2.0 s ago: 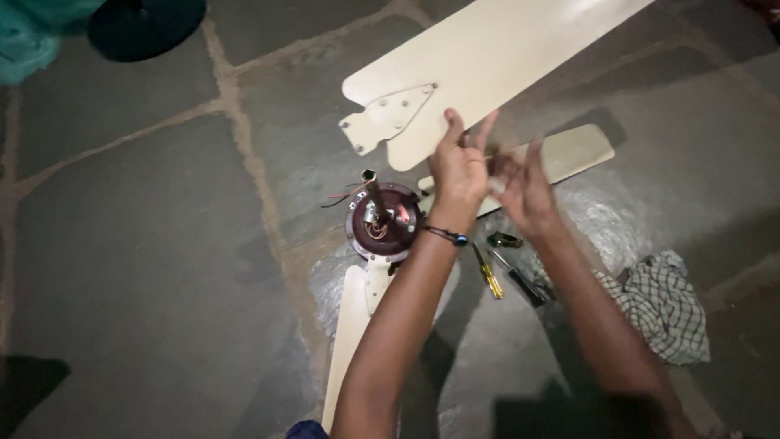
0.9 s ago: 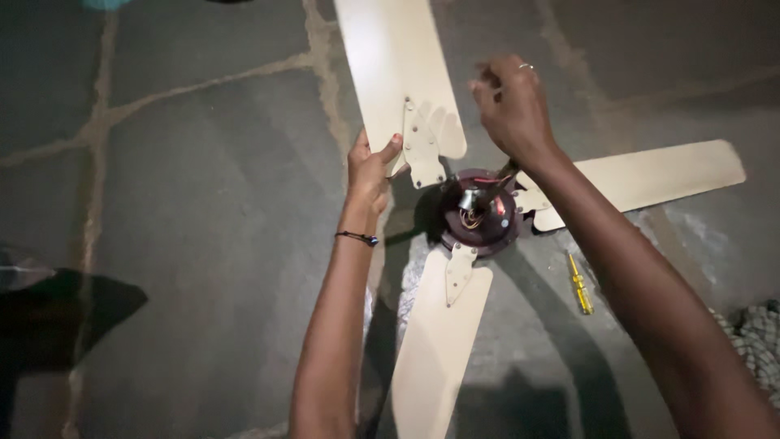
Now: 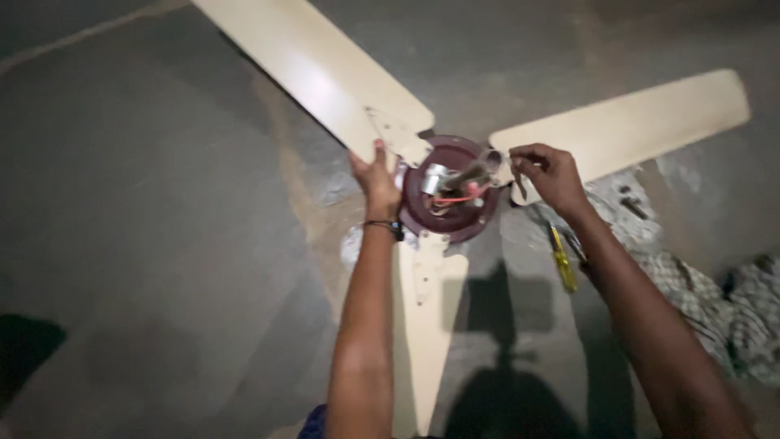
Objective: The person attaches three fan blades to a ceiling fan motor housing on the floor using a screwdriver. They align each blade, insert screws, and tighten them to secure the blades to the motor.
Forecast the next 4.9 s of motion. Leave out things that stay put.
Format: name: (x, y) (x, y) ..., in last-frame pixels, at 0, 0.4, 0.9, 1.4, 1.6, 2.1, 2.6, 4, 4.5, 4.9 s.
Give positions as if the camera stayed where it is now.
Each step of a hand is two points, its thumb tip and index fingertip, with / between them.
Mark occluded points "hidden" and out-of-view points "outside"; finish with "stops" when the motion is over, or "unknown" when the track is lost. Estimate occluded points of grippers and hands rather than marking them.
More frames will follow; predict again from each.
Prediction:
cream fan blade: (299, 59) (237, 60) (242, 69) (247, 78) (242, 73) (236, 75) (241, 82) (333, 100) stops
checkered cloth: (725, 311) (725, 311) (725, 311) (715, 295) (725, 299) (700, 265) stops
small metal screw: hidden hidden (493, 239) (493, 239) (493, 239) (498, 241) (497, 198) (415, 157) stops
left hand: (379, 143)/(361, 136) (335, 146)/(310, 141) (338, 149)/(311, 142) (337, 155)/(314, 144) (345, 153)/(313, 142) (340, 151)/(314, 151) (351, 157)/(328, 156) (380, 156)/(363, 153) (404, 167)/(387, 158) (405, 168)/(382, 169)
right hand: (520, 164)/(516, 154) (604, 189)/(601, 179) (576, 197)/(579, 187) (614, 227)/(615, 226) (612, 268)/(618, 250) (503, 245)/(504, 240) (510, 192)/(502, 194) (413, 157)/(415, 153) stops

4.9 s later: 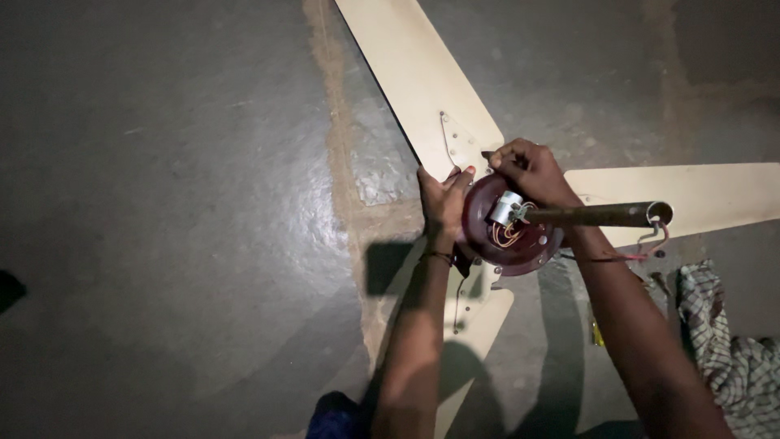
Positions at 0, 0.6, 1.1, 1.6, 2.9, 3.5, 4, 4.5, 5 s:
right hand: (494, 163)/(494, 163) (493, 167)/(494, 162) (516, 153)/(508, 152) (501, 167)/(497, 158) (487, 171)/(494, 161) (492, 174)/(491, 160) (497, 173)/(489, 164) (491, 171)/(485, 160) (489, 173)/(485, 155)

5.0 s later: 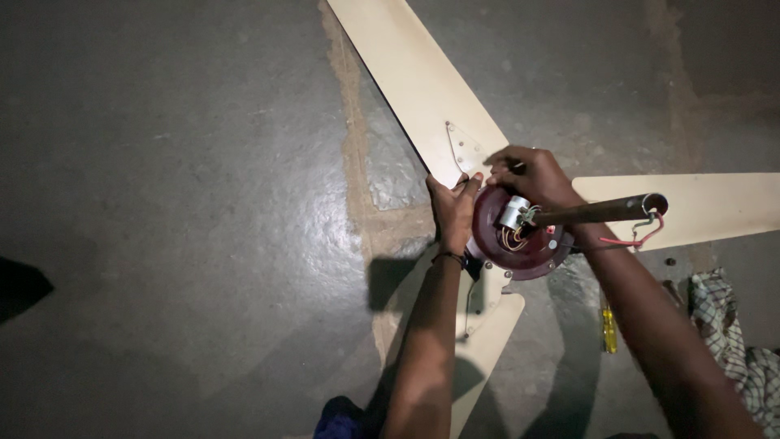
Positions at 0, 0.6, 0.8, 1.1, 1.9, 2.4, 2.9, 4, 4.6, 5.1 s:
cream fan blade: (409, 69) (408, 67) (405, 66) (410, 65) (407, 63) (404, 62) (415, 56) (408, 54) (414, 50) (415, 51)
left hand: (478, 176)/(447, 169) (477, 175)/(445, 169) (478, 175)/(446, 168) (480, 173)/(447, 168) (481, 176)/(446, 170) (479, 175)/(447, 166) (479, 171)/(442, 158) (475, 172)/(439, 158) (475, 171)/(438, 154) (474, 170)/(438, 152)

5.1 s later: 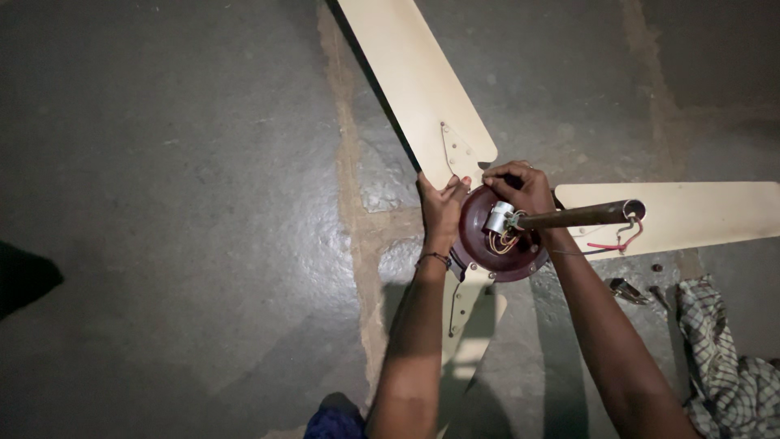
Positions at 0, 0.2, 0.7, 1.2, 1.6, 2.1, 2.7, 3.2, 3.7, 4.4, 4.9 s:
left hand: (467, 182)/(433, 165) (466, 180)/(435, 165) (463, 172)/(442, 160) (455, 165)/(449, 162) (456, 165)/(448, 161) (455, 166)/(447, 160) (455, 165)/(448, 163) (454, 163)/(452, 164) (454, 166)/(448, 170) (465, 177)/(439, 174) (465, 180)/(435, 170)

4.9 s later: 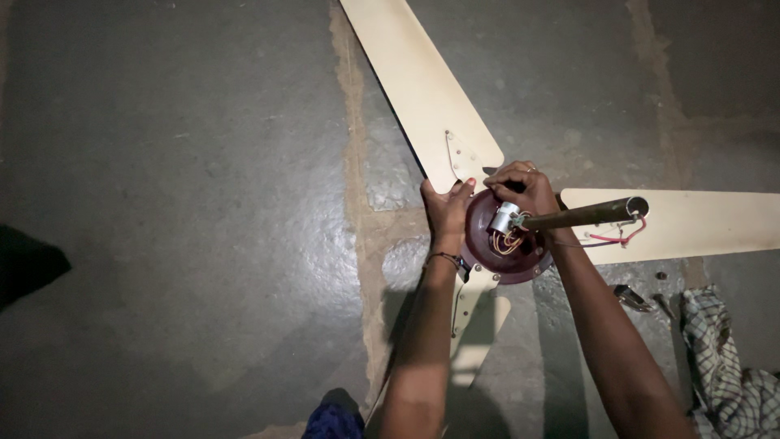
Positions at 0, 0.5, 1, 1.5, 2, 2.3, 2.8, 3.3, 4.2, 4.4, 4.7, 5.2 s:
cream fan blade: (419, 82) (432, 69) (425, 75) (422, 73) (421, 75) (425, 76) (425, 77) (424, 77) (429, 77) stops
small metal screw: (486, 183) (488, 184) (488, 182) (488, 183) (487, 185) (497, 181) (504, 175) (513, 165) (484, 178) (484, 178) (489, 174) (486, 180)
right hand: (494, 191)/(488, 182) (490, 188)/(491, 181) (491, 185)/(491, 177) (493, 190)/(488, 177) (489, 191)/(490, 182) (502, 181)/(504, 171) (511, 174)/(510, 165) (529, 168)/(524, 159) (488, 180)/(488, 173) (489, 177)/(489, 172) (496, 179)/(493, 170) (491, 184)/(488, 178)

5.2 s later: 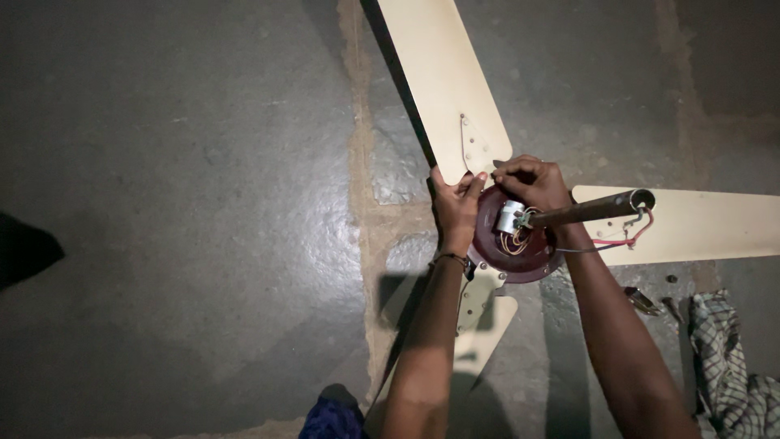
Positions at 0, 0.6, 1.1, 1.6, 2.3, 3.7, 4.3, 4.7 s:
cream fan blade: (444, 63) (431, 60) (441, 59) (443, 61) (446, 61) (418, 60) (428, 82) (428, 82)
small metal screw: (495, 176) (493, 174) (494, 171) (500, 170) (505, 171) (505, 169) (521, 167) (526, 160)
left hand: (483, 175)/(452, 162) (477, 177)/(445, 165) (477, 177)/(449, 166) (478, 176)/(451, 165) (479, 177)/(453, 166) (479, 178)/(445, 165) (515, 166)/(515, 159) (516, 161)/(516, 151)
right hand: (500, 179)/(497, 173) (499, 179)/(495, 172) (499, 174)/(497, 170) (508, 171)/(507, 163) (514, 173)/(511, 167) (514, 169)/(511, 165) (528, 167)/(524, 163) (536, 170)/(533, 160)

